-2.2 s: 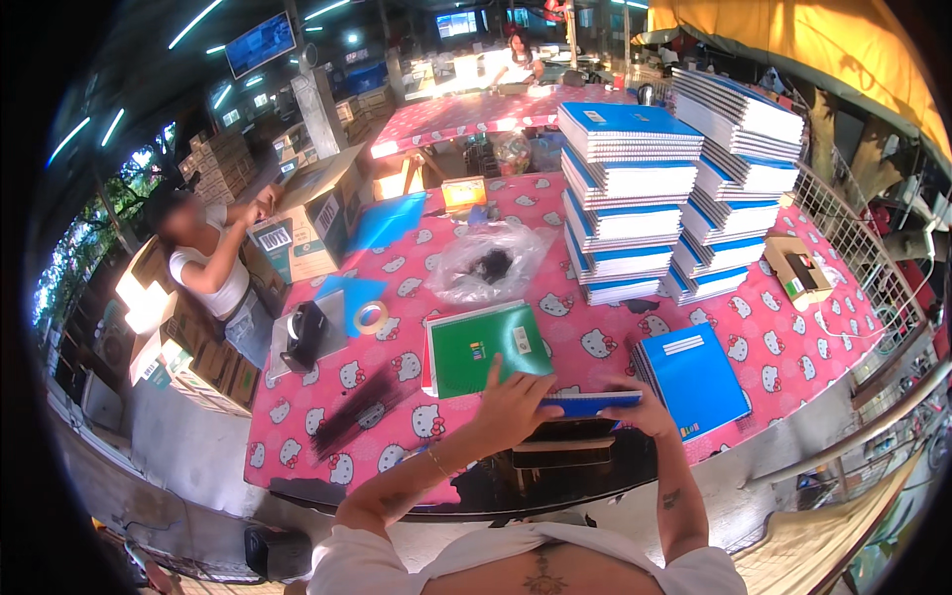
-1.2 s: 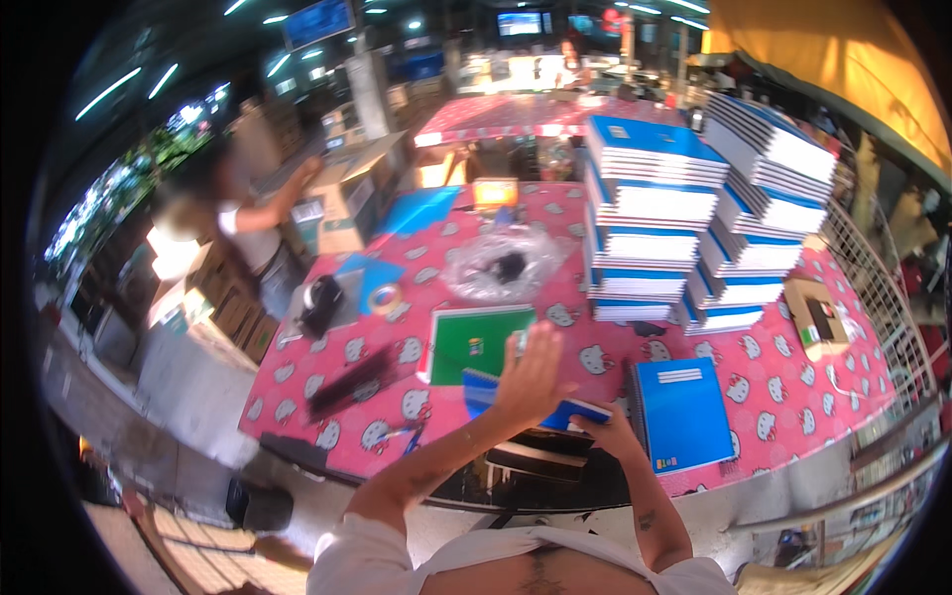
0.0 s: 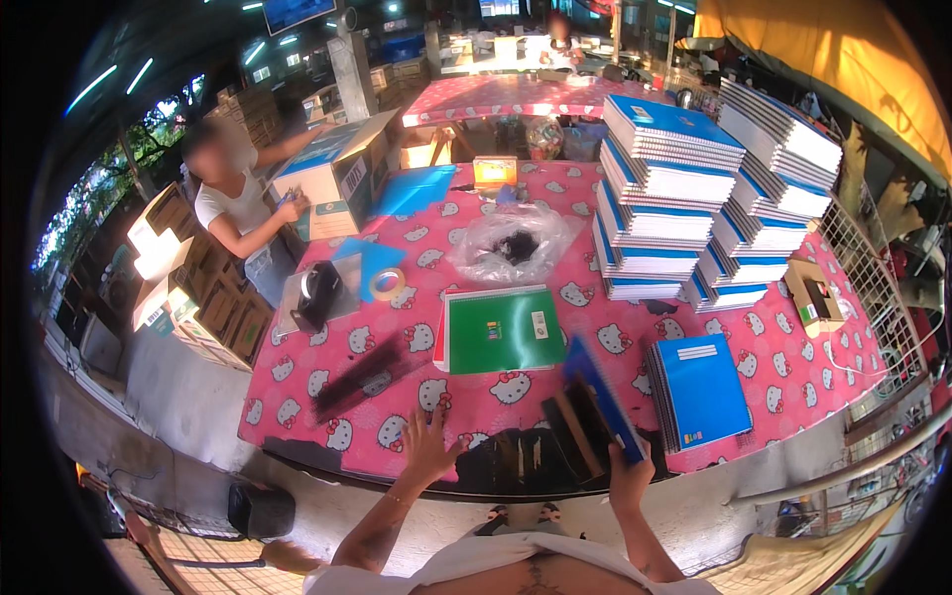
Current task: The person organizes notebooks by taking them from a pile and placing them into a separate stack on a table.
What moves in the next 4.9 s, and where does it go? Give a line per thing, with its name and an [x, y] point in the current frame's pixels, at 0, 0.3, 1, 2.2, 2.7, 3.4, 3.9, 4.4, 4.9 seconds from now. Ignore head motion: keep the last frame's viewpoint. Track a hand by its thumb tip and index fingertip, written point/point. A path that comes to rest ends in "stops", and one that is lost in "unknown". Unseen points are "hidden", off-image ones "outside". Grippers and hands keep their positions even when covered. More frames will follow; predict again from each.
dark blue spiral notebook: [601, 396] [585, 423] [594, 414] [801, 311] [696, 383] stops
green spiral notebook: [504, 330] [504, 330] [504, 330] [504, 330] [504, 330] [497, 332] [569, 357] [631, 388] [572, 409]
blue-handled pliers: [424, 421] [421, 423] [504, 418] [428, 432] stops
left hand: [461, 434]/[437, 405] [430, 429]/[427, 423] [488, 403]/[510, 409] [740, 329]/[753, 285] [675, 412]/[666, 386] [482, 372]/[499, 353] [530, 398]/[551, 374] [569, 386]/[573, 375] [529, 397]/[527, 365]
right hand: [605, 451]/[618, 433] [543, 470]/[540, 444] [529, 394]/[531, 379] [816, 340]/[856, 325] [714, 402]/[729, 384] [626, 396]/[640, 369] [598, 359]/[589, 352] [668, 415]/[670, 399] [601, 437]/[616, 421]

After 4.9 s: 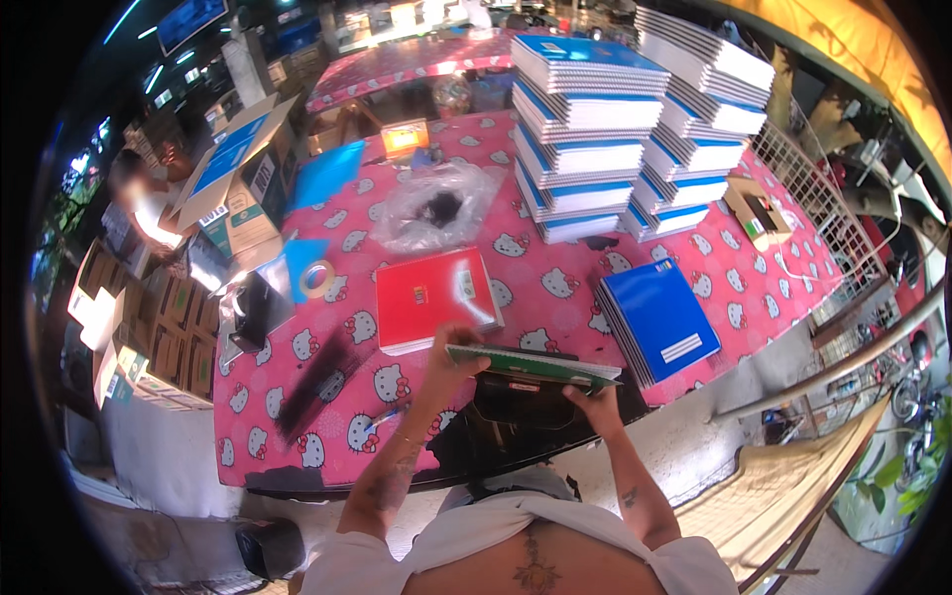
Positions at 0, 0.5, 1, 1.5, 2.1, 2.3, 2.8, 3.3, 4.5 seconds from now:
black spiral binding coil: hidden hidden hidden [353, 416] [453, 342] [445, 342] [444, 339] [458, 344] [496, 337]
left hand: [486, 365]/[475, 331] [323, 387]/[311, 382] [313, 387]/[308, 379] [358, 421]/[349, 411] [447, 357]/[445, 333] [425, 344]/[429, 324] [441, 352]/[438, 336] [452, 356]/[453, 335] [497, 379]/[469, 327]
right hand: [570, 388]/[581, 368] [595, 351]/[627, 311] [466, 353]/[464, 339] [473, 349]/[477, 339] [468, 351]/[466, 338] [472, 351]/[471, 339] [469, 350]/[468, 338] [471, 356]/[469, 343] [532, 355]/[520, 339]

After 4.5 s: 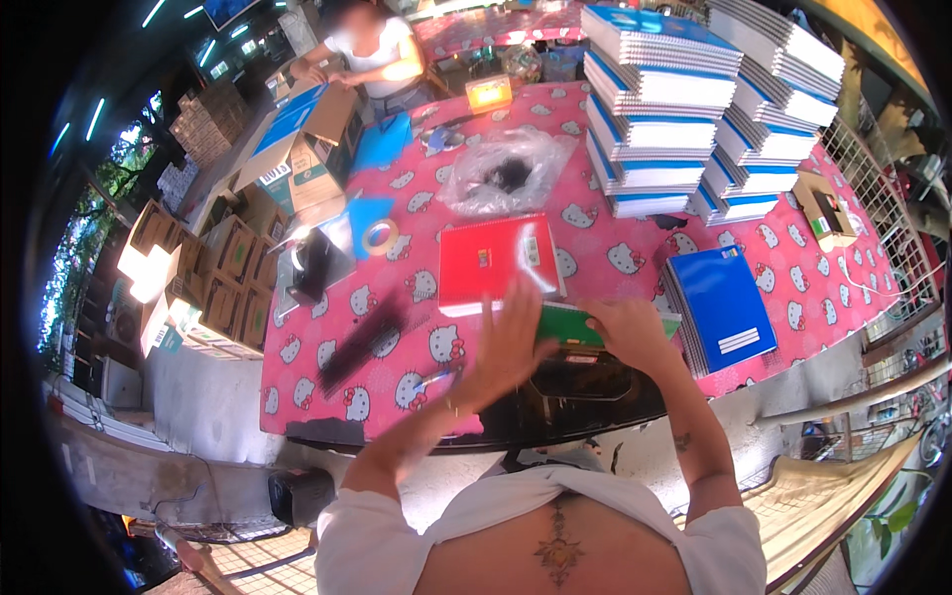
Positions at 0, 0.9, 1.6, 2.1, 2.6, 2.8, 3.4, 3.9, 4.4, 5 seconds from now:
green spiral notebook: [580, 326] [585, 324] [584, 321] [585, 325] [571, 327] [572, 323] [639, 326] [616, 326] [621, 324] [674, 278]
blue-handled pliers: [442, 378] [442, 378] [442, 378] [442, 378] [442, 378] [442, 378] [455, 375] [506, 374] [524, 337] [456, 351]
black spiral binding coil: [558, 305] [567, 304] [585, 301] [587, 305] [571, 311] [573, 307] [656, 321] [614, 311] [622, 310] [722, 240]
left hand: [554, 348]/[531, 292] [576, 351]/[555, 300] [596, 358]/[583, 316] [600, 323]/[589, 270] [628, 320]/[612, 260] [641, 353]/[634, 297] [465, 386]/[446, 360] [487, 367]/[499, 357] [505, 320]/[527, 326] [461, 348]/[458, 331]
right hand: [592, 327]/[582, 310] [585, 319]/[577, 290] [625, 333]/[617, 313] [621, 339]/[616, 328] [616, 347]/[607, 324] [616, 346]/[610, 322] [629, 407]/[645, 383] [547, 332]/[539, 306] [549, 302]/[554, 296] [726, 281]/[734, 264]

